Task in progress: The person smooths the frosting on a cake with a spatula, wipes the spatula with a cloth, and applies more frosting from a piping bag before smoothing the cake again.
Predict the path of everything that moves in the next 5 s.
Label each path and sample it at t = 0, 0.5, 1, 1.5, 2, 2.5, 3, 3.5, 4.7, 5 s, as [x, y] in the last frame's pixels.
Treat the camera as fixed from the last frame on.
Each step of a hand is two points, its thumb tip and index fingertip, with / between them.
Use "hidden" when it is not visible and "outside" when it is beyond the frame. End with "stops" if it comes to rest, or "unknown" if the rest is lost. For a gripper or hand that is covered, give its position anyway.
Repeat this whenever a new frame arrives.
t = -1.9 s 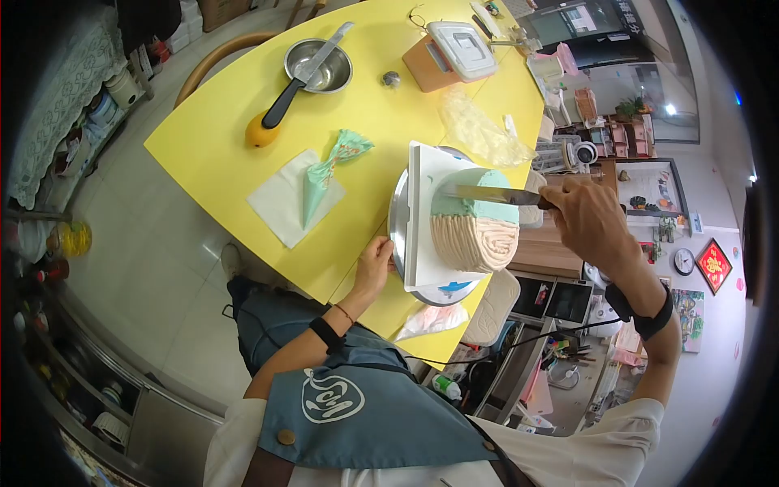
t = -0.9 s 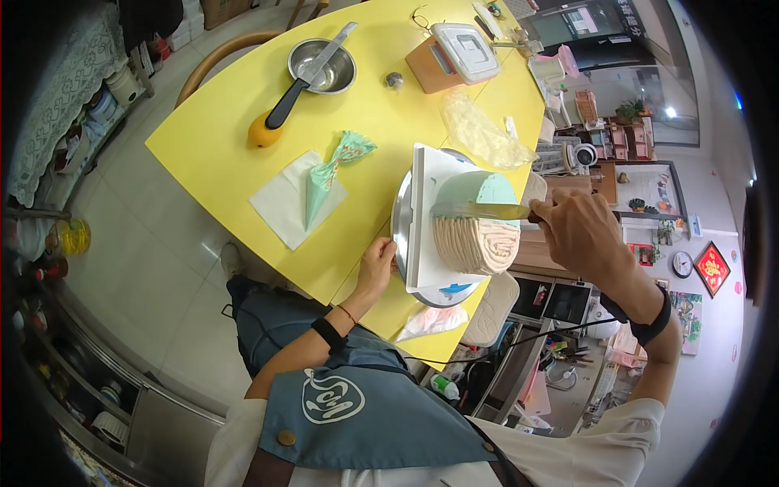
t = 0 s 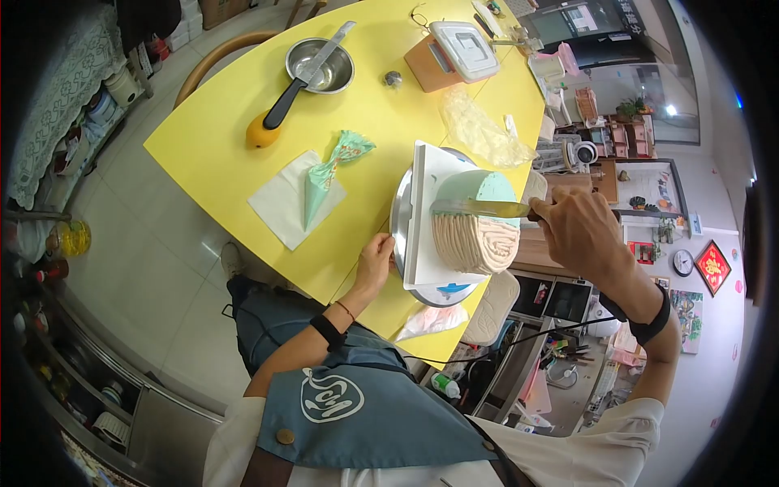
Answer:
long metal icing spatula with dark handle: [497, 208] [508, 186] [515, 214] [521, 214] [522, 203] [520, 206] [513, 204] [515, 204] [524, 189] [511, 204]
right hand: [553, 219]/[542, 205] [571, 207]/[563, 192] [571, 231]/[563, 214] [573, 232]/[564, 218] [573, 224]/[566, 209] [576, 229]/[568, 209] [574, 228]/[563, 206] [574, 222]/[561, 201] [579, 216]/[565, 193] [570, 223]/[552, 201]

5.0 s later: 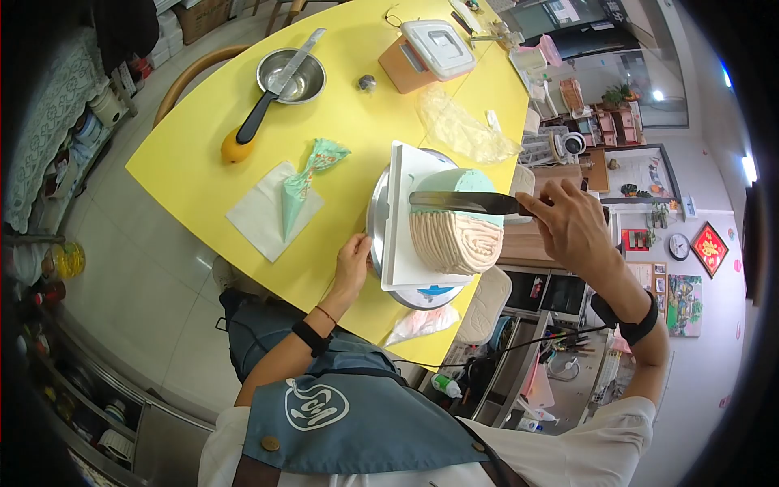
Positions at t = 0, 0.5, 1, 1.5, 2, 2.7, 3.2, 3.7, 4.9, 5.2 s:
long metal icing spatula with dark handle: [482, 202] [487, 201] [486, 204] [499, 177] [502, 193] [508, 205] [501, 181] [503, 207] [528, 152] [543, 190]
right hand: [547, 218]/[525, 196] [551, 217]/[534, 196] [552, 218]/[535, 199] [563, 196]/[556, 186] [568, 210]/[558, 199] [575, 227]/[566, 211] [557, 192]/[551, 186] [565, 227]/[554, 211] [584, 189]/[578, 174] [586, 230]/[569, 232]

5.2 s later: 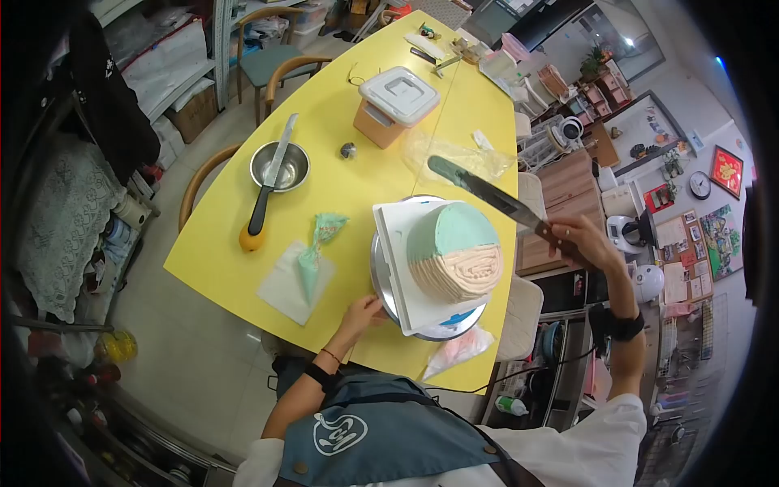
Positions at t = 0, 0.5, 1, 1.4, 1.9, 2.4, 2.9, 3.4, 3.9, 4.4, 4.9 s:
long metal icing spatula with dark handle: [505, 203] [504, 228] [505, 250] [505, 244] [494, 252] [517, 257] [524, 256] [520, 260] [541, 277] [523, 348] [513, 353]
left hand: [380, 300]/[385, 302] [384, 304]/[393, 307] [372, 280]/[381, 284] [374, 281]/[377, 281] [375, 280]/[378, 279] [374, 280]/[377, 279] [375, 281]/[378, 282] [379, 293]/[388, 298] [365, 289]/[376, 290] [386, 305]/[391, 308] [389, 306]/[394, 312]
right hand: [557, 225]/[544, 233] [548, 263]/[536, 262] [530, 293]/[527, 279] [522, 282]/[524, 269] [518, 289]/[518, 273] [534, 295]/[536, 284] [540, 295]/[542, 284] [539, 305]/[542, 292] [546, 328]/[552, 312] [521, 400]/[528, 387] [512, 399]/[520, 386]

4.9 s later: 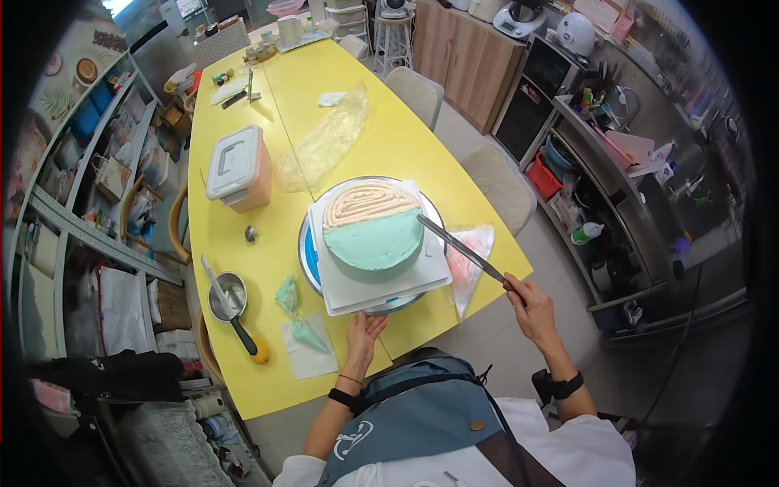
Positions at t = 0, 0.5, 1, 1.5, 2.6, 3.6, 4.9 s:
long metal icing spatula with dark handle: [472, 257] [467, 263] [451, 275] [442, 275] [461, 248] [465, 237] [451, 251]
left hand: [359, 311]/[371, 308] [356, 310]/[368, 308] [357, 310]/[370, 308] [360, 311]/[371, 307] [374, 321]/[379, 313] [346, 311]/[357, 305] [348, 312]/[358, 306]
right hand: [513, 294]/[510, 275] [507, 300]/[505, 282] [498, 311]/[494, 293] [485, 315]/[482, 296] [496, 290]/[495, 272] [499, 278]/[500, 260] [491, 289]/[490, 270]

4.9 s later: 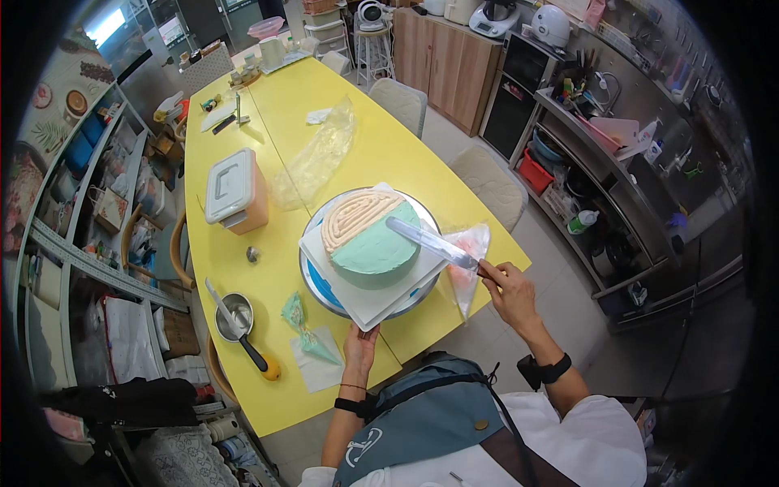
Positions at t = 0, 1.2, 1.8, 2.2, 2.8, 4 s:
long metal icing spatula with dark handle: [446, 250] [439, 259] [443, 255] [396, 293] [444, 257] [438, 256]
right hand: [488, 282]/[485, 264] [480, 296]/[477, 279] [482, 294]/[480, 277] [444, 324]/[440, 306] [483, 298]/[480, 280] [478, 295]/[476, 279]

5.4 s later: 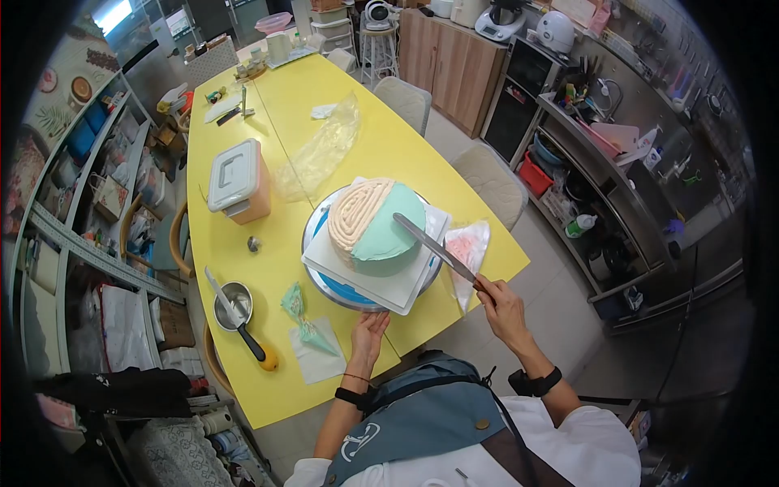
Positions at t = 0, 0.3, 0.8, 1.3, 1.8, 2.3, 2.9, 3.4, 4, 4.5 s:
long metal icing spatula with dark handle: [443, 253] [427, 270] [443, 251] [396, 286] [458, 244] [454, 222] [368, 224] [362, 222] [352, 247] [355, 232]
left hand: [373, 315]/[373, 305] [376, 314]/[377, 304] [378, 314]/[381, 305] [375, 315]/[379, 306] [369, 313]/[374, 306] [318, 308]/[323, 300] [344, 307]/[348, 301] stops
right hand: [482, 294]/[480, 276] [470, 311]/[467, 293] [480, 291]/[479, 273] [452, 321]/[447, 303] [487, 284]/[484, 267] [496, 274]/[493, 255] [417, 245]/[413, 229] [406, 241]/[402, 226] [402, 265]/[395, 248] [401, 254]/[395, 237]

